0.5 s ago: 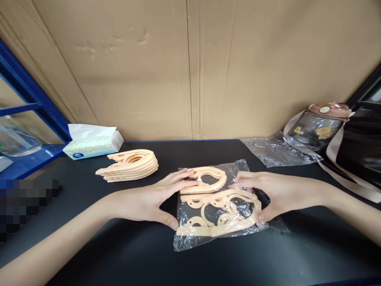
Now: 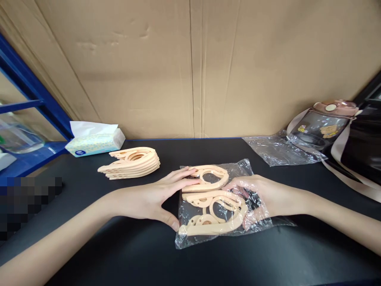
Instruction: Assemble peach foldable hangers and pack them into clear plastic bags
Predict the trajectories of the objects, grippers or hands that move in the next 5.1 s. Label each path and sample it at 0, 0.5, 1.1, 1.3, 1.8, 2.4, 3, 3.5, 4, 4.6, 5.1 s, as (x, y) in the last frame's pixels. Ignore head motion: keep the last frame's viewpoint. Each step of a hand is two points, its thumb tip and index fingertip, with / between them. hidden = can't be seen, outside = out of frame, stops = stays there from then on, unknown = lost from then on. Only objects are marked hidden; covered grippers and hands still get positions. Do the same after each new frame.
clear plastic bag with peach hangers: (220, 205) (221, 204) (221, 201) (222, 202) (222, 201) (220, 199) stops
peach foldable hanger: (215, 213) (212, 214) (213, 214) (213, 214) (214, 214) (211, 210) (208, 209) stops
left hand: (182, 232)/(203, 181) (180, 243)/(202, 179) (192, 249)/(176, 220) (188, 246)/(176, 230) (187, 233)/(170, 233) (184, 201)/(175, 200) (170, 187)/(175, 188) (179, 184)/(192, 181) (172, 186)/(194, 171) (176, 185)/(193, 166) (172, 185)/(194, 166)
right hand: (245, 232)/(221, 195) (239, 228)/(237, 206) (240, 227)/(242, 208) (240, 229)/(244, 206) (238, 230)/(243, 209) (235, 217)/(241, 203) (232, 215)/(240, 203) (230, 219)/(227, 186) (231, 217)/(226, 185) (230, 215)/(227, 190) (232, 218)/(222, 195)

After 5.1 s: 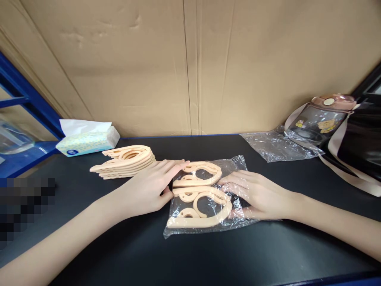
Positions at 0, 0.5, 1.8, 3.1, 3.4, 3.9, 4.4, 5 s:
peach foldable hanger: (128, 153) (128, 153) (129, 143) (220, 205) (223, 197) (227, 199) (260, 158) (255, 177)
left hand: (167, 184)/(189, 163) (153, 159)/(159, 142) (144, 152)/(141, 135) (219, 233)/(218, 179) (206, 220)/(208, 175) (211, 220)/(213, 175) (199, 205)/(203, 165) (202, 211)/(205, 169)
right hand: (229, 216)/(219, 193) (243, 176)/(240, 182) (246, 163)/(244, 169) (228, 231)/(221, 184) (232, 214)/(221, 176) (229, 222)/(220, 174) (264, 166)/(252, 149) (264, 192)/(245, 166)

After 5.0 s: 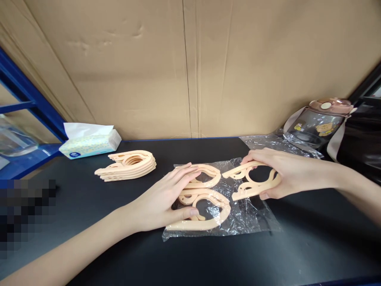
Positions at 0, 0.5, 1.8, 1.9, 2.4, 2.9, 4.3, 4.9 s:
peach foldable hanger: (252, 180) (229, 185) (207, 192) (206, 193) (202, 194) (204, 195) (207, 189) (204, 185)
left hand: (200, 213)/(204, 172) (201, 217)/(204, 174) (201, 217)/(208, 176) (201, 217)/(207, 176) (200, 218)/(207, 177) (208, 225)/(220, 188) (256, 283)/(253, 222) (231, 213)/(243, 211)
right hand: (261, 195)/(243, 169) (234, 203)/(227, 166) (233, 196)/(219, 163) (230, 197)/(218, 165) (226, 198)/(217, 166) (236, 169)/(234, 153) (231, 180)/(223, 154) (229, 179)/(220, 158)

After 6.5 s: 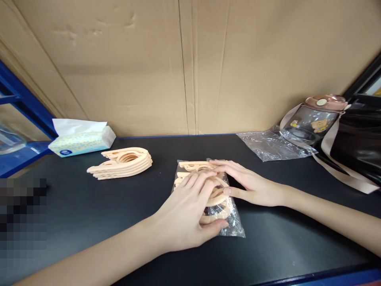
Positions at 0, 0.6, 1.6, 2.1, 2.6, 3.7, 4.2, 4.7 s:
clear plastic bag with peach hangers: (205, 197) (205, 197) (199, 154) (197, 144) stops
clear plastic bag: (273, 145) (273, 145) (273, 145) (273, 145) (273, 145) hidden (238, 196) (234, 195)
left hand: (224, 221)/(226, 189) (224, 229)/(221, 176) (213, 169)/(209, 148) (212, 156)/(208, 137) (214, 157)/(208, 136) (200, 197)/(212, 180) (191, 182)/(195, 176) (185, 179)/(192, 172)
right hand: (223, 193)/(210, 170) (224, 193)/(210, 169) (224, 178)/(218, 156) stops

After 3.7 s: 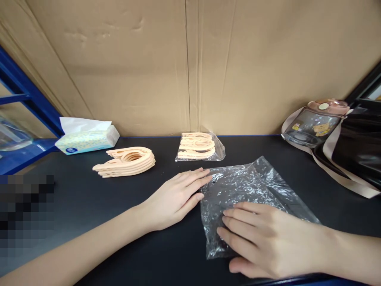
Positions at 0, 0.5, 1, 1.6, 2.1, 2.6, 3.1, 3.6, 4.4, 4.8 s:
clear plastic bag: hidden (241, 195) (236, 195) (231, 200) (227, 208) (223, 207) (221, 206) (217, 211) (213, 209) (208, 211)
left hand: (203, 197)/(214, 180) (194, 182)/(198, 176) (188, 179)/(195, 172) (202, 229)/(199, 179) (186, 217)/(188, 179) (177, 257)/(187, 174) (174, 254)/(186, 169) (190, 202)/(190, 161) (169, 175)/(186, 171) (177, 174)/(189, 165)

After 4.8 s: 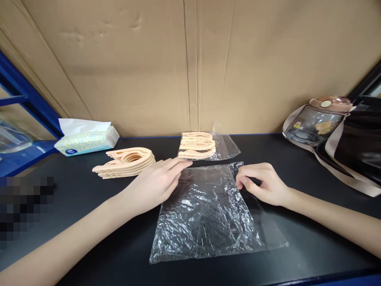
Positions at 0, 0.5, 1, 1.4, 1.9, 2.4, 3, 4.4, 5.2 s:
peach foldable hanger: (129, 154) (129, 154) (129, 154) (130, 155) (132, 154) (172, 166) (213, 206) (217, 193) (259, 167)
left hand: (178, 174)/(190, 165) (167, 152)/(170, 137) (127, 160)/(126, 138) (130, 160)/(131, 139) (135, 160)/(132, 137) (166, 178)/(174, 145) (209, 220)/(213, 181) (208, 201)/(214, 204) (170, 218)/(180, 167)
right hand: (240, 177)/(242, 191) (241, 173)/(240, 184) (242, 172)/(240, 182) (241, 172)/(237, 181) (240, 171)/(236, 179) (241, 171)/(236, 170) (220, 241)/(212, 180) (218, 216)/(216, 171) (267, 181)/(249, 155)

